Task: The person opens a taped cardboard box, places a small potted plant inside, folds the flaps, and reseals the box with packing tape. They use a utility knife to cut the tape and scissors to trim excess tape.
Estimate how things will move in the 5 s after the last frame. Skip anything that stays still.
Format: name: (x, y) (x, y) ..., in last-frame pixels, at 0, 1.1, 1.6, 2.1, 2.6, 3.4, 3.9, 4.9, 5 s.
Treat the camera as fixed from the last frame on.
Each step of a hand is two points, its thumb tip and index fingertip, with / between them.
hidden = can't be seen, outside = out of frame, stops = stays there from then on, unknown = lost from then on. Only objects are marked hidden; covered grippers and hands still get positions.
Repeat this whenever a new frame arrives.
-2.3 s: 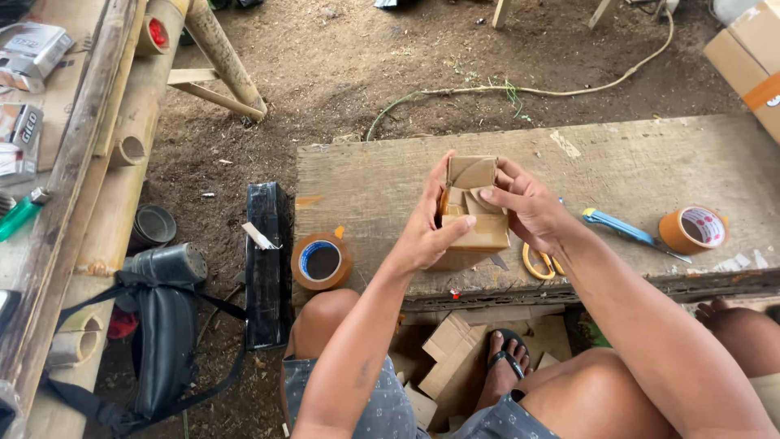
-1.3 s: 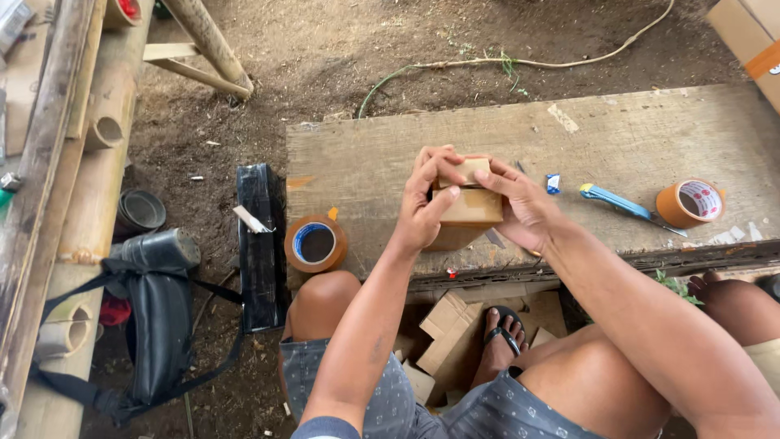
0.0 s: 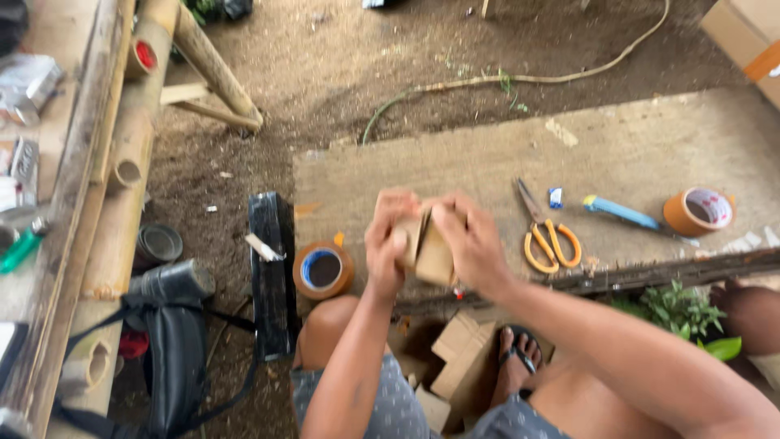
small cardboard box: (427, 244) (434, 234) (435, 236) (438, 246) (446, 243) (414, 192) (401, 191) (413, 210) (410, 211)
brown tape roll with blue core: (322, 270) (322, 270) (322, 270) (322, 270) (322, 270) (322, 270) (313, 262) (396, 122) (385, 128)
left hand: (404, 244)/(416, 218) (416, 228)/(420, 219) (413, 229)/(422, 222) (430, 225)/(424, 192) (438, 235)/(445, 221) (408, 163)/(397, 160) (394, 155)/(379, 165) (402, 180)/(385, 183) (400, 184)/(385, 182)
right hand: (441, 215)/(430, 216) (436, 186)/(434, 170) (438, 208)/(437, 171) (434, 194)/(444, 200) (460, 220)/(456, 193) (449, 186)/(448, 168) (308, 258)/(329, 259) (385, 141)/(405, 123) (378, 151)/(400, 134)

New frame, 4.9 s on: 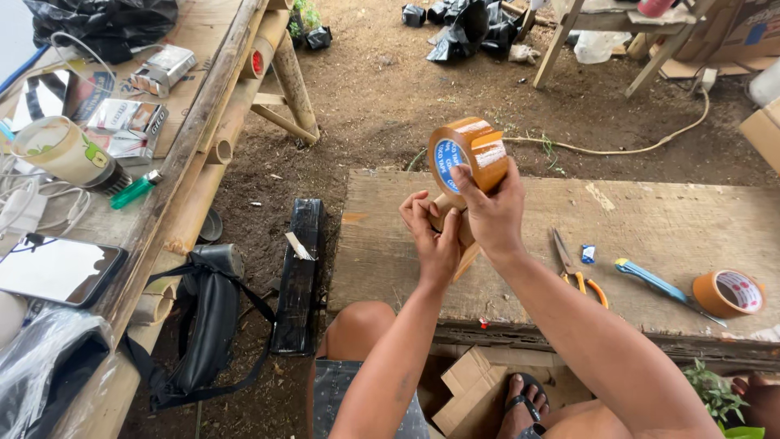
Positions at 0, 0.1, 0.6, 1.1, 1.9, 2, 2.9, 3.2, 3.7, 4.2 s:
brown tape roll with blue core: (468, 156) (457, 160) (457, 173) (480, 183) (469, 169) (468, 169) (469, 178) (471, 181) (479, 184) (471, 191)
left hand: (453, 210)/(438, 209) (451, 213)/(438, 209) (431, 217)/(408, 202) (475, 165)/(474, 163) (439, 164)/(447, 173) (439, 172)/(446, 176) (444, 191)/(451, 197) (447, 200)/(453, 198) (464, 217)/(463, 208) (477, 235)/(459, 193)
right hand: (455, 170)/(472, 159) (446, 178)/(465, 168) (455, 192)/(464, 179) (458, 195)/(472, 182) (462, 184)/(475, 174) (458, 187)/(475, 179) (479, 200)/(508, 162) (483, 200)/(505, 160) (497, 204)/(505, 180) (511, 184)/(483, 202)

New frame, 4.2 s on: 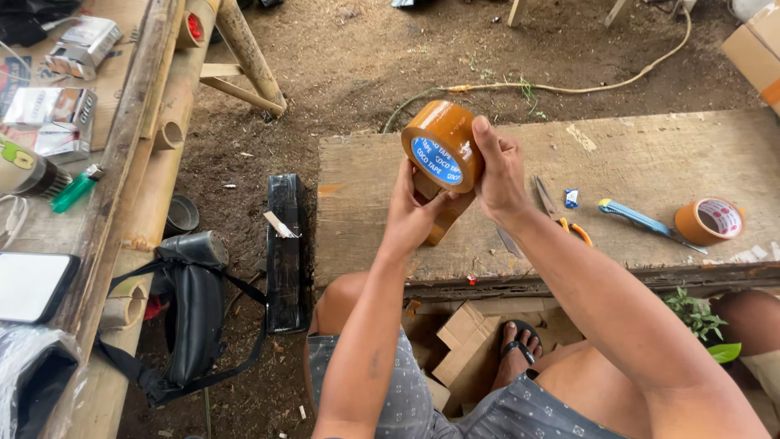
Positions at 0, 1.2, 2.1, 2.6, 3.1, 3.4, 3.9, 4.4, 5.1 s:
small cardboard box: (444, 210) (462, 179) (442, 192) (442, 192) (438, 191) (451, 185) (434, 175) (433, 187) (442, 189)
brown tape roll with blue core: (444, 146) (521, 217) (487, 235) (485, 235) (507, 219) (498, 246) (476, 249) (475, 246) (445, 258)
left hand: (456, 192)/(432, 149) (468, 184)/(457, 143) (434, 186)/(448, 155) (432, 190)/(452, 158) (448, 217)/(469, 176) (451, 230)/(475, 189) (449, 229)/(468, 179) (443, 235)/(461, 200) (454, 213)/(456, 178)
right hand: (484, 134)/(458, 157) (527, 171)/(514, 187) (496, 214)/(486, 221) (489, 220)/(478, 225) (510, 221)/(504, 232) (506, 251)/(499, 262) (472, 231)/(467, 246) (462, 246)/(457, 242) (443, 227)/(441, 147)

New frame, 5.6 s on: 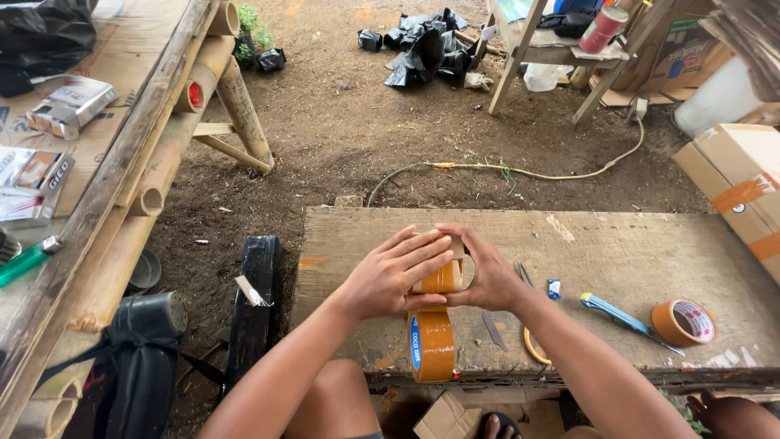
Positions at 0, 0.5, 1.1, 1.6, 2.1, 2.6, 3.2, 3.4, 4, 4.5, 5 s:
brown tape roll with blue core: (430, 344) (431, 342) (443, 348) (440, 341) (442, 348) (440, 348) (441, 346) (443, 348) (438, 357) (431, 400) (427, 406)
loose utility knife blade: (494, 329) (494, 329) (494, 329) (494, 329) (490, 326) (443, 315) (472, 320) (489, 320) stops
left hand: (444, 304)/(452, 252) (437, 355)/(423, 310) (458, 383)/(439, 316) (457, 368)/(436, 304) (456, 367)/(426, 287) (458, 371)/(443, 308) (461, 372)/(451, 306) (460, 372)/(450, 305) (449, 384)/(436, 320) (441, 426)/(445, 364) (440, 427)/(454, 362)
right hand: (437, 305)/(439, 228) (434, 307)/(437, 223) (429, 296)/(432, 235) (479, 312)/(490, 303) (482, 322)/(491, 309) (488, 318)/(472, 309) (493, 316)/(491, 310) (478, 323)/(482, 285) (425, 312)/(427, 255) (418, 310)/(422, 252) (435, 297)/(458, 216)

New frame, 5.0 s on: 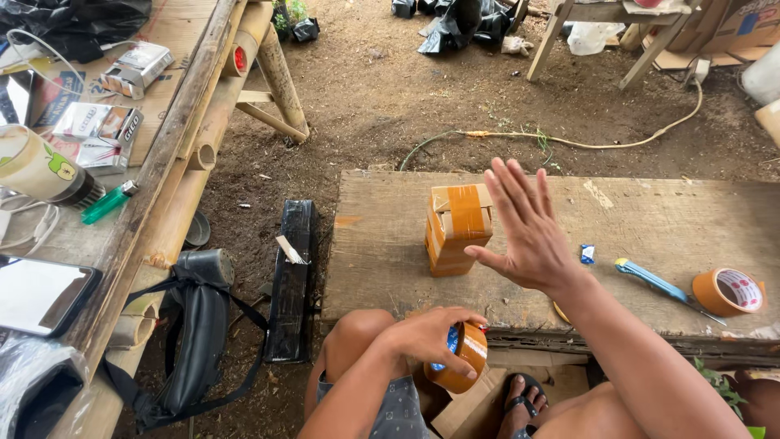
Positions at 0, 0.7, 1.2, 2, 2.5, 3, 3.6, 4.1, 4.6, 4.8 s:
small cardboard box: (457, 228) (461, 226) (458, 227) (468, 238) (470, 235) (470, 235) (470, 235) (447, 251) (448, 271) (449, 273)
brown tape roll with blue core: (457, 356) (452, 362) (452, 361) (452, 367) (458, 365) (351, 263) (362, 267) stops
orange-handled scissors: (559, 307) (559, 307) (559, 307) (559, 307) (559, 307) (570, 279) (575, 279) (550, 249) (502, 277) (502, 276)
left hand: (469, 377)/(484, 321) (468, 386)/(481, 331) (467, 384)/(481, 332) (464, 386)/(479, 335) (466, 379)/(487, 328) (389, 274)/(382, 238) (424, 201)/(415, 164) (459, 268)/(440, 239) (472, 308)/(436, 267) (475, 311)/(438, 270)
right hand: (468, 253)/(494, 173) (466, 251)/(485, 190) (479, 247)/(482, 217) (473, 252)/(486, 204) (497, 214)/(504, 149) (557, 297)/(571, 280) (553, 283)/(578, 306) (535, 255)/(532, 271) (482, 293)/(513, 289) (483, 298)/(517, 284)

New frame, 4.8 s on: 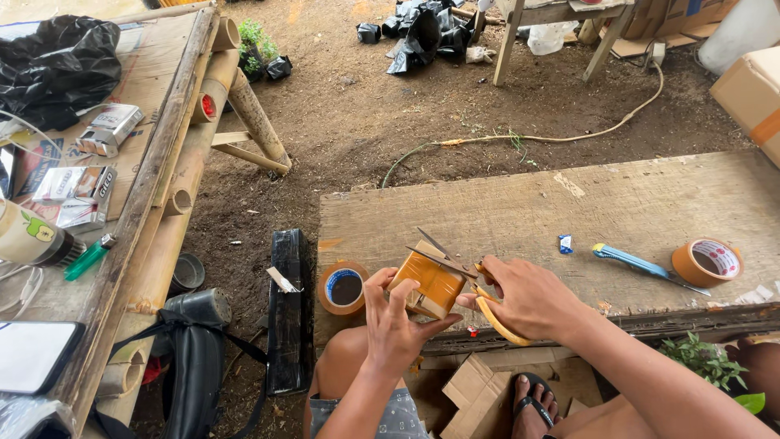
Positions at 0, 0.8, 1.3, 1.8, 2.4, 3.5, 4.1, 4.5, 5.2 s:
small cardboard box: (428, 282) (430, 285) (434, 292) (429, 283) (431, 284) (411, 275) (424, 279) (419, 276) (431, 276)
orange-handled scissors: (473, 278) (472, 279) (468, 274) (498, 252) (497, 235) (477, 286) (482, 282) (476, 276) (487, 270)
left hand: (457, 315)/(413, 281) (462, 302)/(417, 286) (457, 314)/(423, 270) (457, 309)/(409, 262) (453, 302)/(418, 244) (440, 293)/(397, 273) (452, 301)/(411, 279) (444, 295)/(404, 274) (453, 298)/(424, 271)
right hand: (461, 301)/(496, 283) (462, 303)/(495, 276) (463, 307)/(505, 280) (482, 256)/(496, 274) (506, 234)/(475, 263) (467, 319)/(502, 288) (472, 333)/(506, 282) (473, 311)/(506, 274) (479, 295)/(509, 273)

